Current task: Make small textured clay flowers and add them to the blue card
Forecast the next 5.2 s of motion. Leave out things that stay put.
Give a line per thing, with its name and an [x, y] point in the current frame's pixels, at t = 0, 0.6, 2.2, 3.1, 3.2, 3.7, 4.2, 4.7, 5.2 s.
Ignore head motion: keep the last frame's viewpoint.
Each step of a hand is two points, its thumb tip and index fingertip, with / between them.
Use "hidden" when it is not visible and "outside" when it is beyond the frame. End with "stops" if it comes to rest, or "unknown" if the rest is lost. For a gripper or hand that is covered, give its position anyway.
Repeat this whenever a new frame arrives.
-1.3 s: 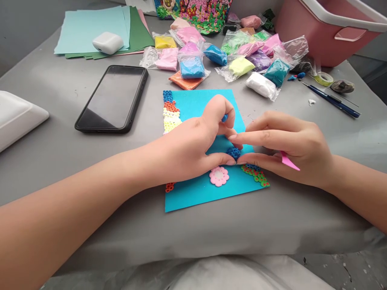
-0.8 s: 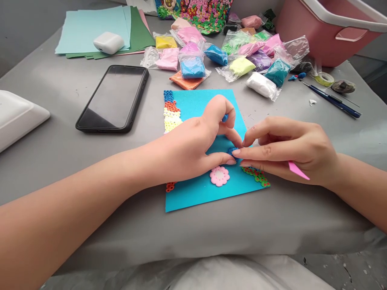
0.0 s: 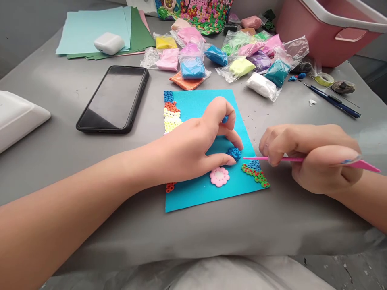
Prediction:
pink plastic sculpting tool: [311, 160] [302, 161] hidden [348, 145] [335, 139] [305, 155] [296, 154] [313, 156] [299, 168]
left hand: [225, 159]/[224, 136] [225, 159]/[225, 135] [247, 112]/[245, 130] [245, 114]/[248, 126] [241, 107]/[232, 132] [231, 138]/[240, 143] [215, 102]/[233, 104] [233, 162]/[236, 143] [232, 157]/[227, 148]
right hand: [329, 154]/[278, 172] [302, 159]/[271, 173] unknown

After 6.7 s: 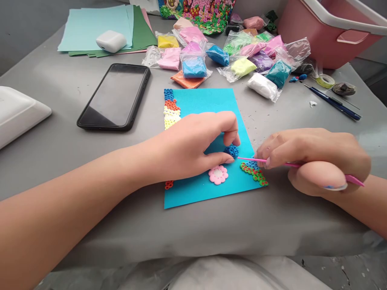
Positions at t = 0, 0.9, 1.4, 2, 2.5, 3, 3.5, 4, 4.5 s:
pink plastic sculpting tool: hidden [287, 164] [323, 156] [334, 151] [348, 144] [310, 139] [287, 135] [290, 163] [339, 123]
left hand: [230, 157]/[217, 147] [230, 158]/[218, 147] [227, 162]/[223, 150] [231, 163]/[221, 149] [235, 159]/[221, 146] [243, 106]/[223, 119] [253, 128]/[243, 118] [269, 158]/[249, 106] [258, 120]/[259, 124]

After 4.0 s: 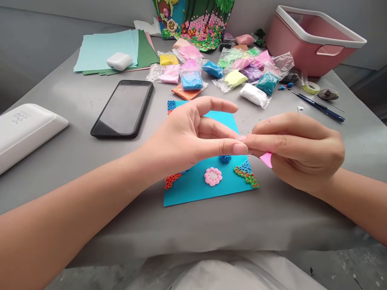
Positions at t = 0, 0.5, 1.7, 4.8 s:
pink plastic sculpting tool: [267, 160] [299, 128] [294, 158] [326, 151]
textured blue clay ball: [225, 157] [225, 157] [225, 155] [239, 159]
small smooth blue clay lump: hidden hidden [219, 123] [228, 122]
left hand: [251, 156]/[236, 115] [243, 126]/[245, 130] [223, 160]/[217, 139] [244, 167]/[233, 136]
right hand: [257, 146]/[238, 151] [266, 126]/[264, 137] [249, 146]/[252, 147] outside/[270, 155]

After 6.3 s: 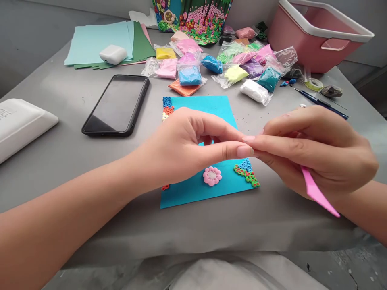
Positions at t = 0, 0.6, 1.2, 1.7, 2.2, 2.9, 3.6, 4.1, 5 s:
pink plastic sculpting tool: [310, 182] [342, 179] [327, 174] [306, 163] [282, 172] [290, 176] [292, 162] [286, 163] [310, 162]
textured blue clay ball: hidden [221, 145] [221, 145] [224, 145] [225, 149] [236, 154] [226, 153] stops
small smooth blue clay lump: [259, 140] [298, 143] [277, 138] [264, 136] hidden hidden hidden hidden hidden
left hand: [262, 147]/[250, 154] [213, 81]/[200, 125] [217, 118]/[217, 118] [219, 148]/[222, 142] [224, 155]/[225, 148] [238, 161]/[239, 154] [222, 159]/[226, 151] [223, 158]/[226, 152] [226, 163]/[221, 151]
right hand: [253, 148]/[246, 147] [269, 141]/[296, 152] [259, 141]/[258, 142] [252, 142]/[255, 140] [243, 155]/[236, 160] [245, 158]/[233, 159] [247, 166]/[255, 175] [242, 169]/[250, 175] [286, 157]/[260, 175]

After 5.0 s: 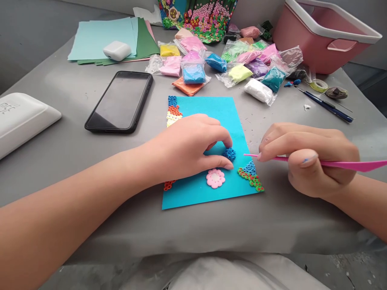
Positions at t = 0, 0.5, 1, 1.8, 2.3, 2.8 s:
pink plastic sculpting tool: [320, 164] [320, 159] [333, 147] [335, 178] [323, 167] [331, 158]
textured blue clay ball: [229, 155] [230, 154] [228, 156] [228, 156] [229, 154] [241, 136]
left hand: [229, 163]/[225, 151] [225, 159]/[231, 154] [216, 118]/[241, 118] [235, 154]/[255, 118] [222, 153]/[254, 137] [242, 148]/[257, 134]
right hand: [296, 157]/[266, 176] [291, 150]/[265, 169] [293, 123]/[267, 133] [270, 148]/[268, 151] [254, 147]/[260, 145] [260, 143]/[267, 142]

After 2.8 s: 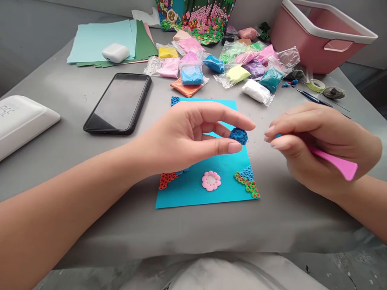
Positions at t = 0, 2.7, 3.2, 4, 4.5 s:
pink plastic sculpting tool: [327, 157] hidden hidden [310, 167] [303, 167]
textured blue clay ball: [238, 136] [240, 145] [240, 145] [244, 145] [249, 152]
left hand: [240, 147]/[254, 134] [247, 159]/[253, 128] [257, 157]/[255, 131] [257, 150]/[250, 115] [267, 140]/[253, 123]

